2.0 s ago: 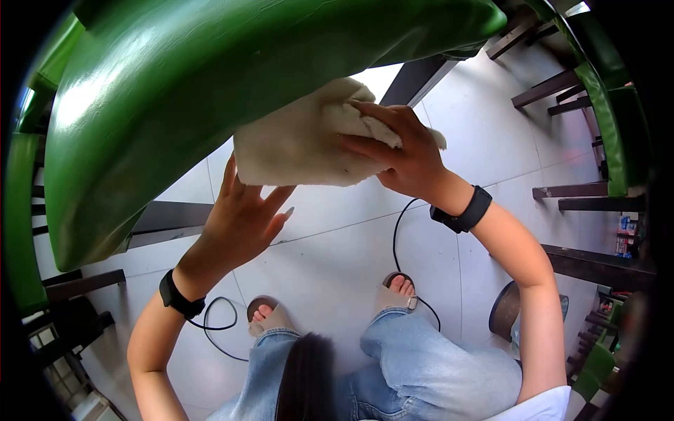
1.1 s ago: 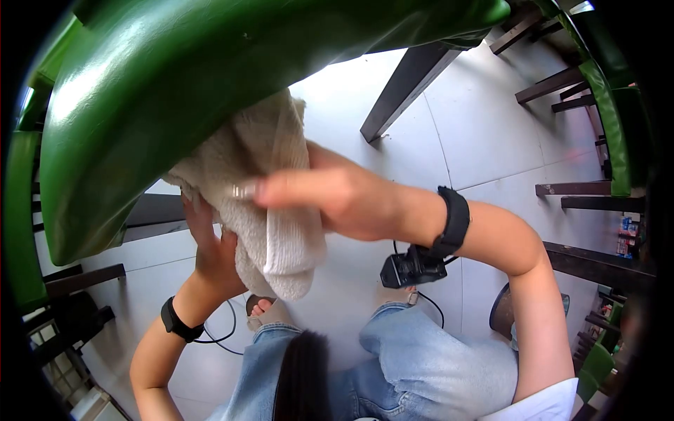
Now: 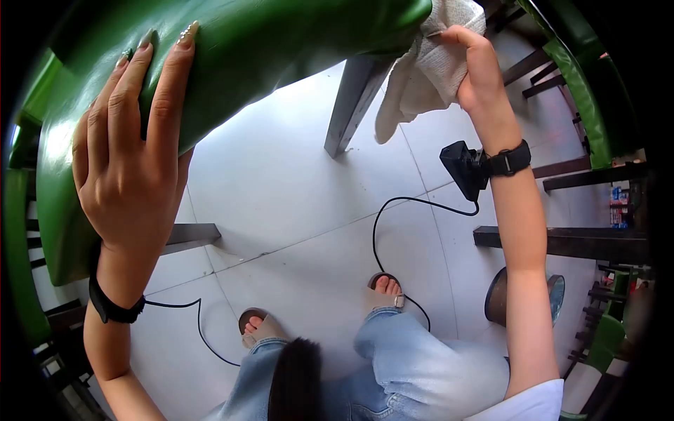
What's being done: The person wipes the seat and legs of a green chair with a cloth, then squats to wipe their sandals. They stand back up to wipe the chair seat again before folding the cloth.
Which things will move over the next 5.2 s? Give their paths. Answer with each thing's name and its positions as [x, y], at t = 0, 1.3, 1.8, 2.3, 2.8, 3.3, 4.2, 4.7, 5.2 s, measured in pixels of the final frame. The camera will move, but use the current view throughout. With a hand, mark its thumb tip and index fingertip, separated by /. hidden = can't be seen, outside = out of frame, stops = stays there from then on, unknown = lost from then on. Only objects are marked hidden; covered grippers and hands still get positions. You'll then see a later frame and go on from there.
white terry cloth: [430, 65] hidden hidden [204, 20] [122, 50] [156, 54] [193, 193] [299, 235] [261, 226]
green-covered wooden chair: [216, 63] hidden hidden [116, 95] [111, 79] stops

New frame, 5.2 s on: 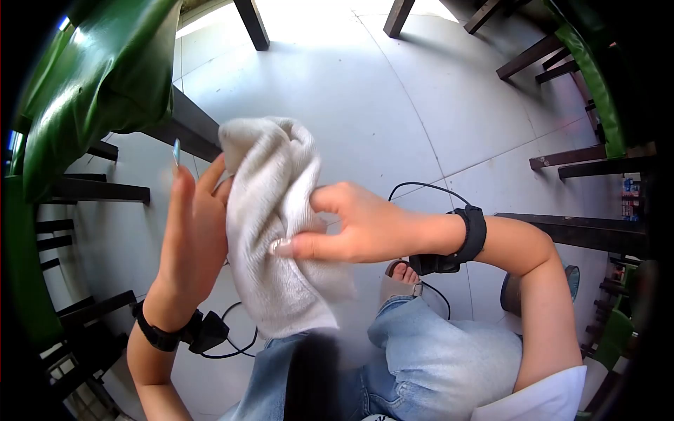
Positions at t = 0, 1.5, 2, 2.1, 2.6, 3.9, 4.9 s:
white terry cloth: [276, 216] [312, 179] [338, 186] [348, 184] [299, 201] [310, 149] [375, 184]
left hand: [172, 157]/[254, 151] [283, 222]/[290, 180] [308, 203]/[300, 159] [286, 169]/[282, 153] [281, 183]/[292, 163] [134, 136]/[180, 112] [290, 200]/[291, 189]
right hand: [291, 253]/[279, 237] [435, 210]/[426, 185] [364, 212]/[355, 167] [358, 181]/[358, 164] [306, 202]/[300, 184] [453, 129]/[418, 120] [466, 121]/[454, 125]

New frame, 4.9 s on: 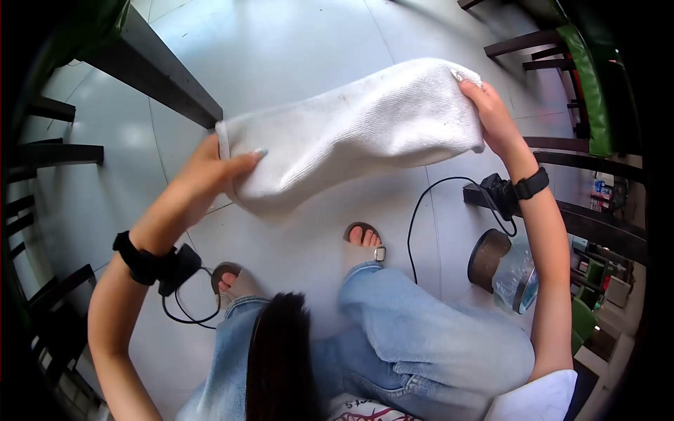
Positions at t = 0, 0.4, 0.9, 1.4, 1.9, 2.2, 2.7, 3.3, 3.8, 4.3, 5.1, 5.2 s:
white terry cloth: [353, 132] [369, 149] [330, 117] [286, 131] [311, 146] [298, 147] [315, 166] [298, 157] [289, 138] [274, 133] [361, 198] [345, 169]
left hand: [252, 144]/[253, 134] [215, 133]/[256, 128] [203, 119]/[216, 104] [257, 94]/[299, 100] [266, 122]/[294, 137] [250, 116]/[289, 127] [325, 189]/[328, 96] [274, 173]/[247, 89] [229, 160]/[234, 145] [183, 155]/[185, 141] [304, 227]/[322, 155] [316, 182]/[313, 123]
right hand: [460, 79]/[444, 82] [474, 107]/[465, 99] [468, 73]/[458, 64] [295, 154]/[286, 118] [315, 158]/[321, 105] [320, 157]/[331, 135] [298, 155]/[322, 150] [310, 195]/[300, 158] [338, 173]/[329, 144] [351, 140]/[371, 121] [365, 244]/[390, 148] [360, 226]/[347, 148]

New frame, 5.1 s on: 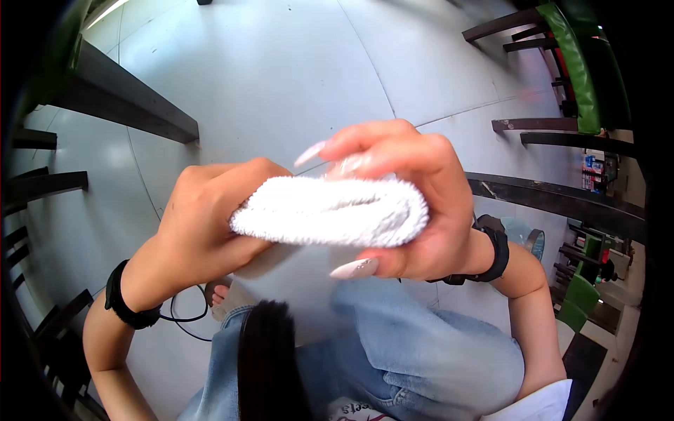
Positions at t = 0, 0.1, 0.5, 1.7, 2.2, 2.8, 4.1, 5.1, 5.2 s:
white terry cloth: [329, 213] [310, 182] hidden hidden hidden hidden [103, 62] hidden hidden
left hand: [277, 244]/[286, 168] [282, 198]/[272, 136] unknown
right hand: [336, 262]/[349, 160] [330, 242]/[313, 157] outside unknown

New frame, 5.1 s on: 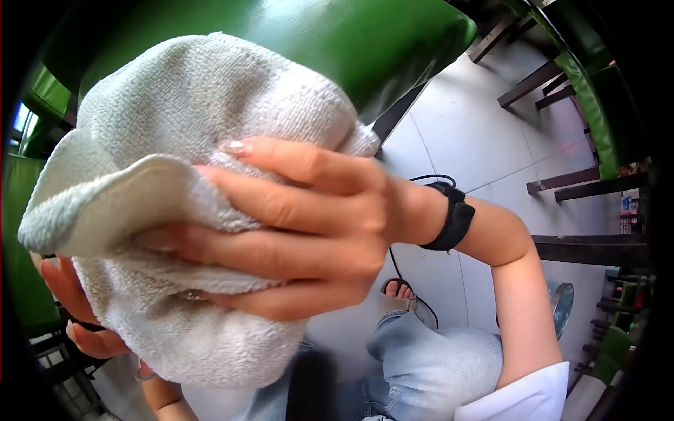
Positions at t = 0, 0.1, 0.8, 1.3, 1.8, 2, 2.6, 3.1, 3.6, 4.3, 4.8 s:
white terry cloth: [195, 189] [232, 166] [477, 32] [336, 114] [416, 62] [490, 30] [509, 40] [537, 41] [567, 78] [615, 145] hidden
green-covered wooden chair: [305, 47] [305, 47] [255, 119] [208, 154] [235, 137] [286, 100] [335, 19] [345, 16] [377, 37] [531, 49] [546, 70]
left hand: [129, 347]/[87, 232] [149, 367]/[102, 258] [152, 355]/[139, 277] [147, 341]/[136, 276] [211, 351]/[205, 268] [398, 339]/[389, 260] [344, 174]/outside [114, 65]/[94, 67] [254, 128]/[170, 55] [554, 206]/[566, 91] [545, 97]/outside
right hand: [232, 279]/[225, 260] [295, 200]/[285, 193] [459, 26]/[464, 8] [344, 92]/[353, 63] [394, 82]/[427, 38] [493, 68]/[490, 57] [497, 86]/[527, 56] [539, 59]/[518, 58] [568, 101]/[555, 94] [604, 145]/[602, 133] [637, 124]/[607, 81]

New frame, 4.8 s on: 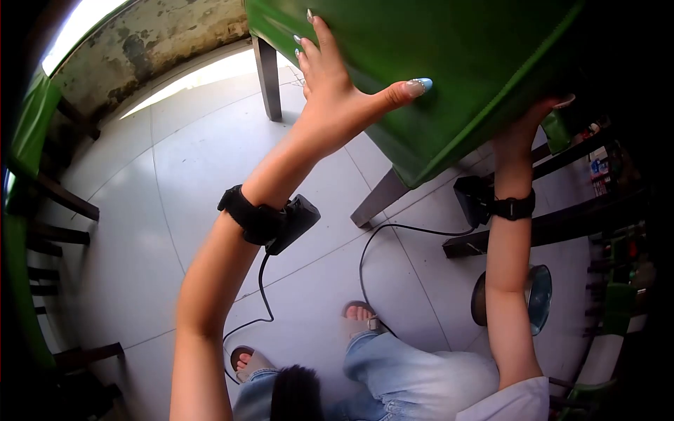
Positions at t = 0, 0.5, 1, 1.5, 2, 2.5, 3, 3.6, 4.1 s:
white terry cloth: hidden hidden hidden hidden [572, 152] [546, 5] [506, 52] [434, 75] [579, 22]
green-covered wooden chair: [437, 68] [465, 85] [479, 63] [486, 38] [480, 18] outside stops
left hand: [415, 100]/[308, 21] [468, 225]/[441, 73] [511, 191]/[464, 74] [516, 151]/[455, 60] [500, 136]/[450, 62] [461, 94]/[425, 32] [525, 157]/[539, 107] [449, 159]/[439, 109] [285, 180]/[340, 168]
right hand: [548, 80]/[509, 51] [577, 167]/[558, 136] [596, 160]/[585, 140] [584, 125]/[579, 114] [576, 148]/[575, 141] [497, 52]/[490, 5] [458, 89]/[455, 53] [435, 116]/[425, 83] [548, 68]/[547, 11]

